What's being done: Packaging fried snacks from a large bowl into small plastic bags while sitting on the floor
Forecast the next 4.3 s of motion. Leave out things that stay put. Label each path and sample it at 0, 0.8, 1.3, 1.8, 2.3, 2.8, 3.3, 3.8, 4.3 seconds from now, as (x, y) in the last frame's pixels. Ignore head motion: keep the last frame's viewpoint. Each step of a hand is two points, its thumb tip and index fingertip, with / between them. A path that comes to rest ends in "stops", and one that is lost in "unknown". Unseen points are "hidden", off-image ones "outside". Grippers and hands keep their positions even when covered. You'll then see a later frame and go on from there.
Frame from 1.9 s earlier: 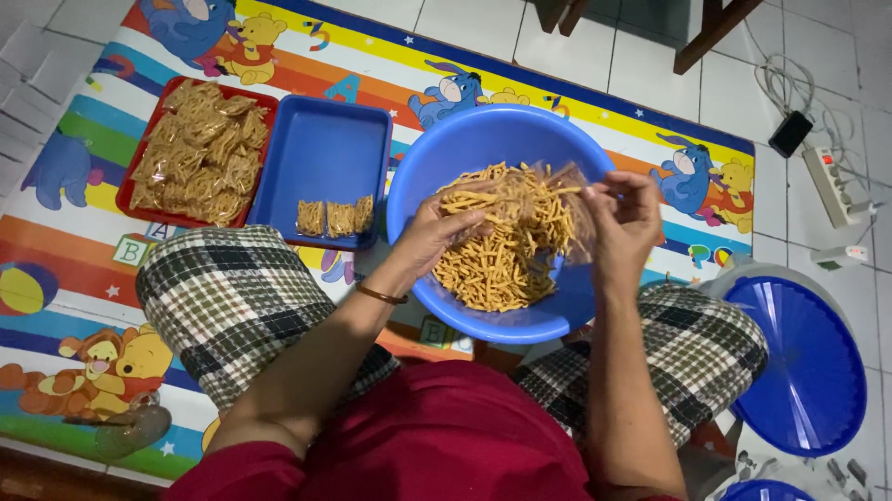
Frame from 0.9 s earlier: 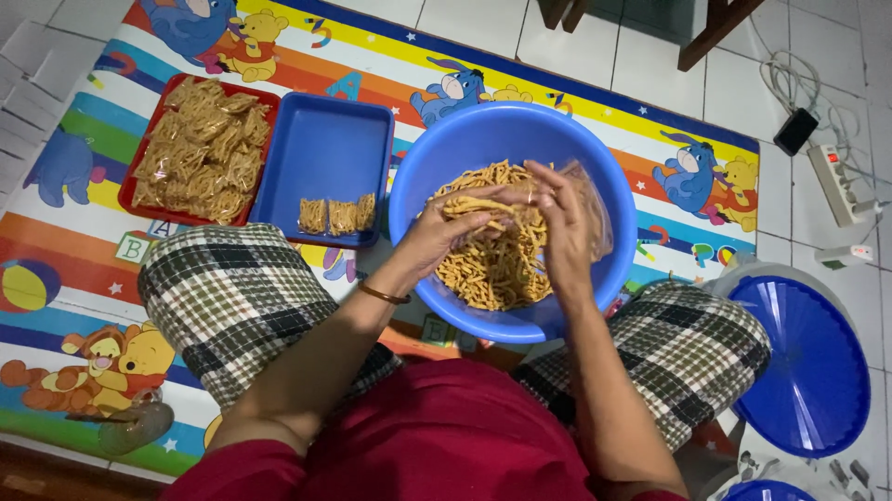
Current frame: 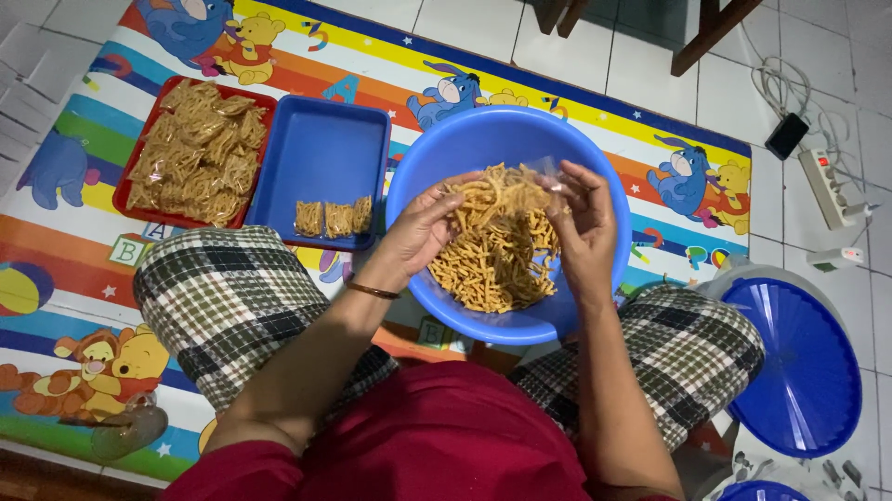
small clear plastic bag of snack sticks: (499, 196) (490, 197) (489, 194) (486, 193) (498, 204) (490, 211) (484, 182) (485, 195) (492, 204)
fried snack stick: hidden hidden hidden (521, 237) (552, 189) hidden hidden hidden hidden
left hand: (458, 196)/(471, 175) (450, 174)/(474, 165) (455, 180)/(472, 165) (467, 197)/(475, 170) (481, 215)/(484, 183) (488, 225)/(495, 192) (473, 202)/(468, 183) (477, 216)/(472, 186) (483, 224)/(483, 193)
right hand: (545, 203)/(563, 161) (563, 192)/(559, 157) (498, 250)/(487, 231) (532, 234)/(527, 229) (563, 199)/(570, 191) (514, 214)/(528, 179) (500, 276)/(492, 258) (601, 189)/(608, 182) (612, 183)/(614, 181)

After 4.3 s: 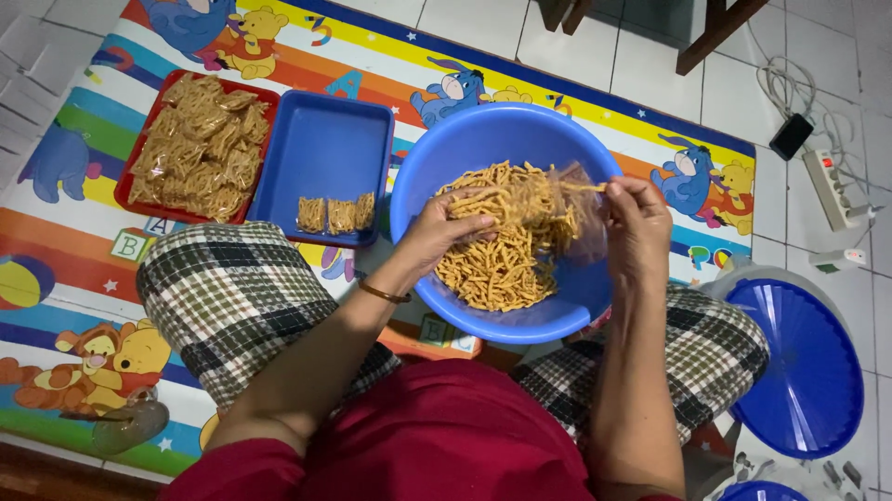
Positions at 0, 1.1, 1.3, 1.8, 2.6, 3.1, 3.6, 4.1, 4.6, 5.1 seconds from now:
fried snack stick: hidden hidden hidden hidden hidden (579, 210) (553, 188) (566, 186) hidden hidden
left hand: (484, 224)/(484, 193) (492, 237)/(499, 198) (490, 236)/(497, 197) (490, 233)/(493, 196) (476, 197)/(487, 183) (476, 197)/(492, 175) (492, 218)/(498, 184) (487, 209)/(491, 171) (491, 225)/(500, 194) (486, 223)/(489, 193)
right hand: (613, 185)/(616, 182) (529, 200)/(540, 194) (521, 206)/(539, 199) (517, 206)/(538, 178) (497, 265)/(498, 245) (601, 198)/(610, 182) (555, 199)/(573, 176) (578, 192)/(580, 169) (538, 201)/(544, 192) (521, 198)/(541, 187)

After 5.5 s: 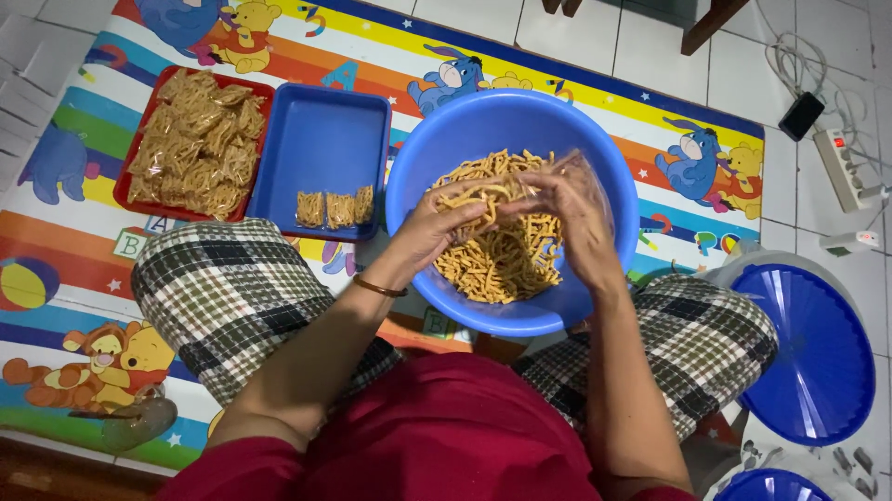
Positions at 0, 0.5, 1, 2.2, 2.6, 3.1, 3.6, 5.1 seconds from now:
small clear plastic bag of snack sticks: (488, 198) (479, 185) (491, 193) (492, 204) (491, 205) (494, 194) (469, 175) (495, 202)
left hand: (482, 206)/(488, 180) (468, 193)/(471, 168) (481, 197)/(483, 171) (478, 212)/(485, 187) (459, 174)/(503, 169) (467, 190)/(484, 172) (453, 174)/(463, 151) (483, 211)/(488, 182)
right hand: (565, 185)/(518, 171) (523, 252)/(529, 231) (590, 185)/(595, 169) (512, 192)/(530, 163) (534, 189)/(540, 157) (548, 196)/(564, 162) (503, 271)/(497, 252) (525, 200)/(529, 187)

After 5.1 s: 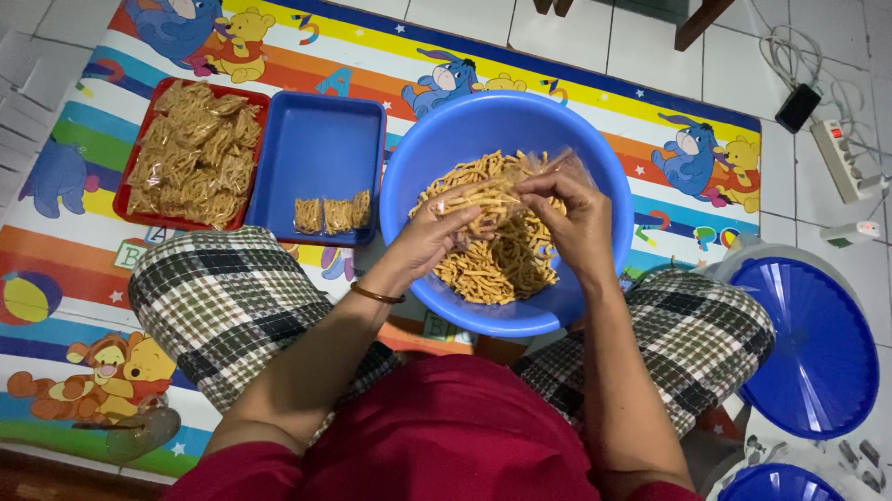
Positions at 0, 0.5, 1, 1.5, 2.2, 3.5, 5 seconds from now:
small clear plastic bag of snack sticks: (488, 203) (484, 204) (491, 233) (468, 192) (444, 192) (478, 228) (456, 203)
left hand: (477, 212)/(482, 183) (479, 214)/(479, 185) (500, 265)/(511, 229) (485, 202)/(488, 186) (435, 161)/(459, 154) (484, 186)/(488, 199) (468, 217)/(475, 194)
right hand: (517, 200)/(521, 187) (511, 210)/(516, 199) (509, 218)/(512, 215) (529, 174)/(518, 163) (524, 214)/(527, 203) (541, 172)/(556, 155) (553, 177)/(551, 160)

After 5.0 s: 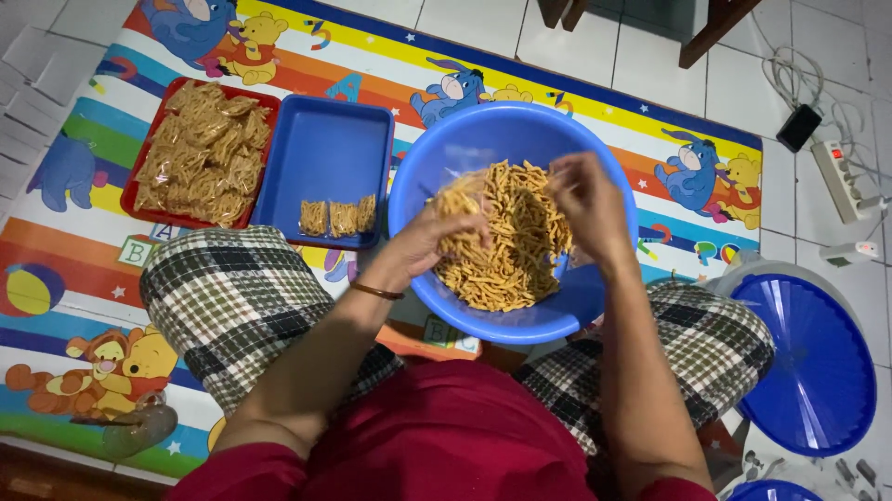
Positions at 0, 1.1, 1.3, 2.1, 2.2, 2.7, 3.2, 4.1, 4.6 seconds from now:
small clear plastic bag of snack sticks: (463, 206) (487, 223) (495, 232) (493, 249) (496, 241) (499, 240) (491, 234) (470, 197) (473, 196)
fried snack stick: hidden (579, 183) (583, 177) (513, 250) (526, 230) (526, 219) hidden hidden hidden
left hand: (474, 220)/(482, 198) (494, 235)/(506, 212) (500, 246)/(514, 222) (491, 231)/(508, 230) (488, 235)/(499, 236) (501, 251)/(511, 238) (497, 234)/(504, 223) (473, 200)/(469, 173) (488, 231)/(486, 193)
right hand: (560, 183)/(558, 166) (553, 189)/(575, 152) (570, 176)/(590, 138) (519, 235)/(511, 178) (544, 209)/(544, 157) (532, 204)/(545, 156) (518, 212)/(511, 177) (530, 241)/(534, 231) (529, 252)/(527, 238)

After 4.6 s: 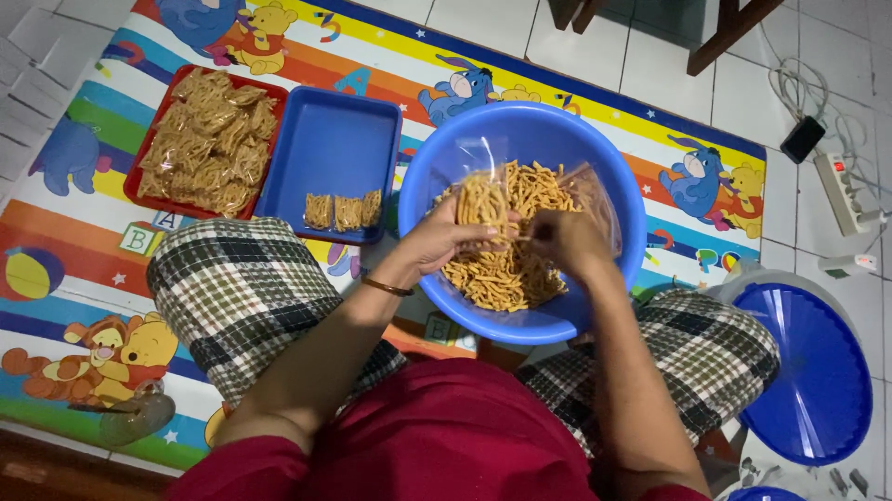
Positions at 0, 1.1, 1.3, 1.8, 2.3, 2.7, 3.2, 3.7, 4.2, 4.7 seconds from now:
small clear plastic bag of snack sticks: (481, 196) (509, 257) (509, 255) (508, 255) (502, 253) (511, 249) (504, 244) (505, 233) (504, 232) (479, 184)
left hand: (496, 231)/(494, 194) (498, 292)/(517, 243) (498, 291)/(519, 241) (497, 290)/(519, 242) (498, 296)/(512, 250) (503, 304)/(516, 253) (512, 262)/(516, 242) (513, 254)/(515, 232) (509, 249)/(511, 227) (493, 223)/(490, 171)
right hand: (535, 254)/(533, 239) (536, 228)/(543, 221) (567, 192)/(577, 183) (535, 233)/(536, 227) (518, 239)/(519, 227) (564, 216)/(565, 207) (534, 229)/(525, 228) (538, 207)/(542, 231) (530, 216)/(527, 237) (545, 253)/(543, 244)

